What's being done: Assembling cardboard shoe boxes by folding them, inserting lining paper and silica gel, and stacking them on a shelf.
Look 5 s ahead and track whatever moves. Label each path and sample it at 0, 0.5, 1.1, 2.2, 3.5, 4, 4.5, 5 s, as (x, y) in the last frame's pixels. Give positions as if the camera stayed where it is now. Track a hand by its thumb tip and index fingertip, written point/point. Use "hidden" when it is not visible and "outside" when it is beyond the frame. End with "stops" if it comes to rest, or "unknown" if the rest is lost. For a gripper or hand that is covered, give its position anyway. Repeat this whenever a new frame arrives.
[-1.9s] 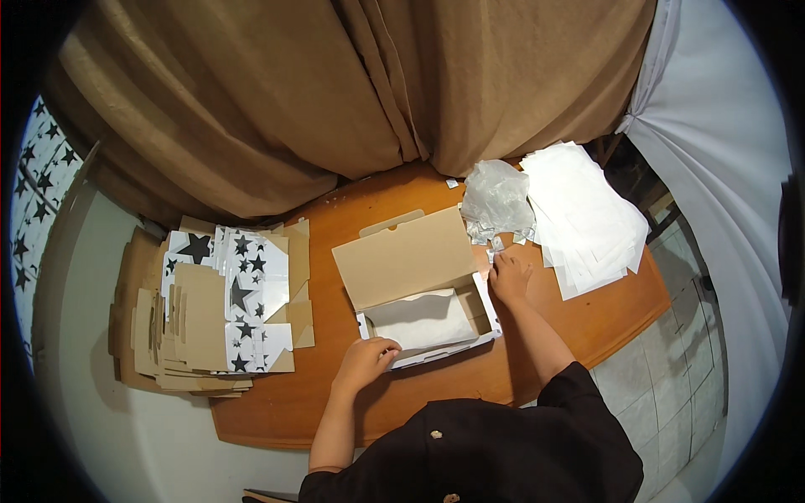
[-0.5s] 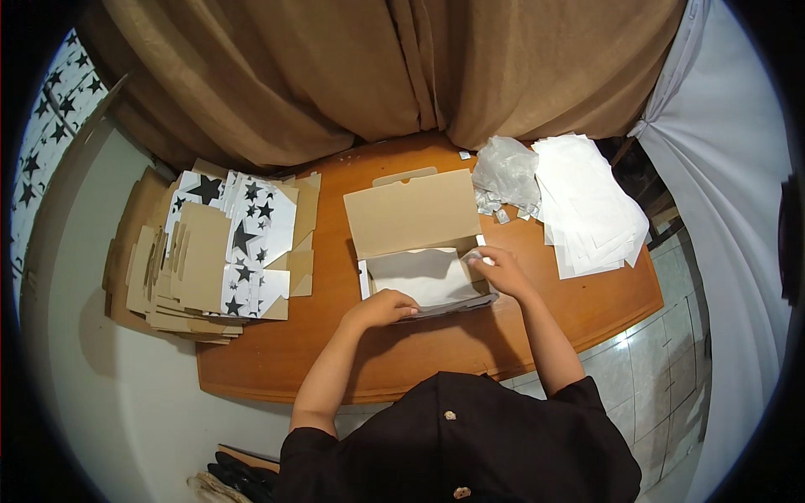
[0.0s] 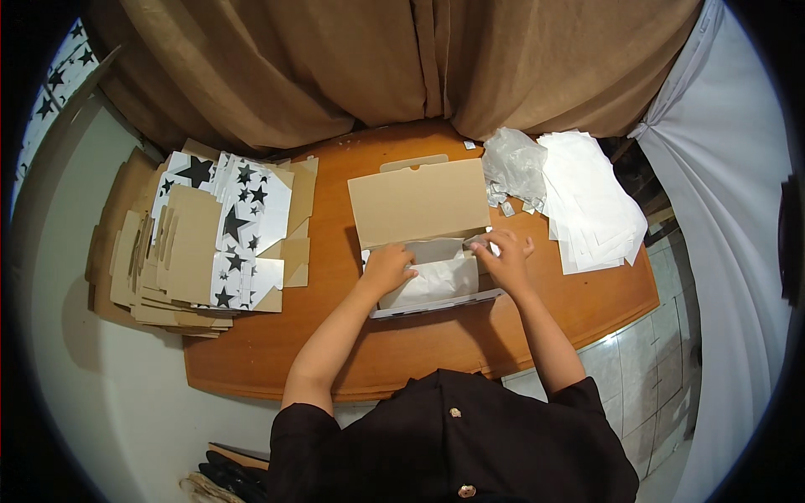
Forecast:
white lining paper sheet: (430, 279) (424, 276) (424, 281) (413, 292) (413, 292) hidden hidden hidden
small silica gel packet: (493, 249) (463, 262) (433, 275) (419, 292) (419, 292) hidden hidden hidden
left hand: (418, 278)/(412, 270) (400, 252)/(401, 243) (412, 292)/(415, 290) (372, 295)/(360, 272) (428, 331)/(434, 321) (424, 333)/(434, 321) (426, 334)/(433, 323) (417, 314)/(417, 296)
right hand: (475, 246)/(479, 245) (452, 283)/(452, 281) (443, 280)/(451, 272) (503, 280)/(504, 271) (440, 195)/(448, 183) (454, 306)/(458, 290) (453, 312)/(457, 293) (455, 314)/(453, 301)

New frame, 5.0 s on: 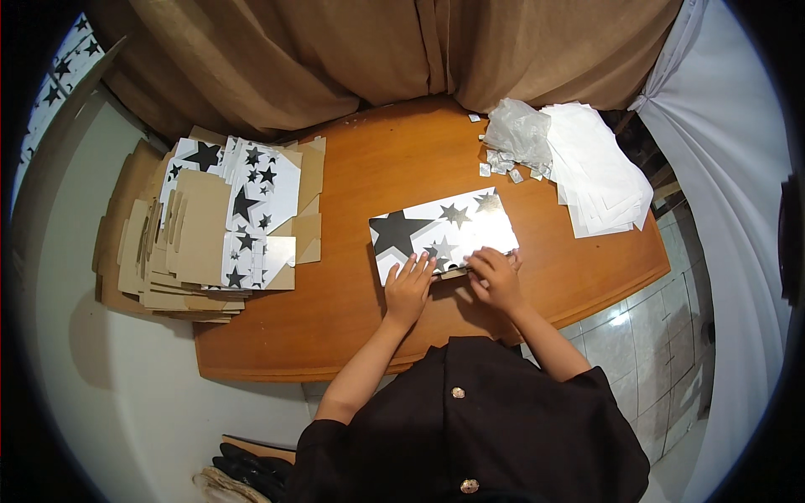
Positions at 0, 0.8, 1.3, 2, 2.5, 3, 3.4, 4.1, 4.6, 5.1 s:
white star-patterned shoe box: (443, 235) (443, 234) (446, 244) (441, 249) (402, 287) outside hidden hidden hidden hidden
left hand: (433, 279)/(431, 261) (433, 278)/(433, 261) (430, 281)/(432, 266) (451, 292)/(422, 276) (407, 361)/(363, 326) outside unknown
right hand: (471, 277)/(468, 263) (463, 278)/(455, 267) (472, 255)/(471, 243) (495, 278)/(502, 255) (471, 349)/(490, 296) (471, 499)/(483, 471) outside unknown

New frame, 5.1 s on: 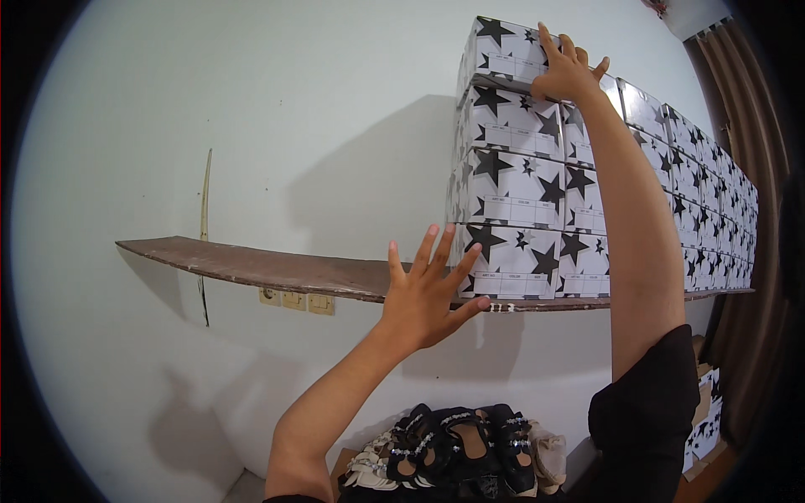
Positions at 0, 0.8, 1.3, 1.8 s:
right hand: (547, 98)/(540, 28) (503, 86)/(503, 53) (533, 455)/(542, 433) outside

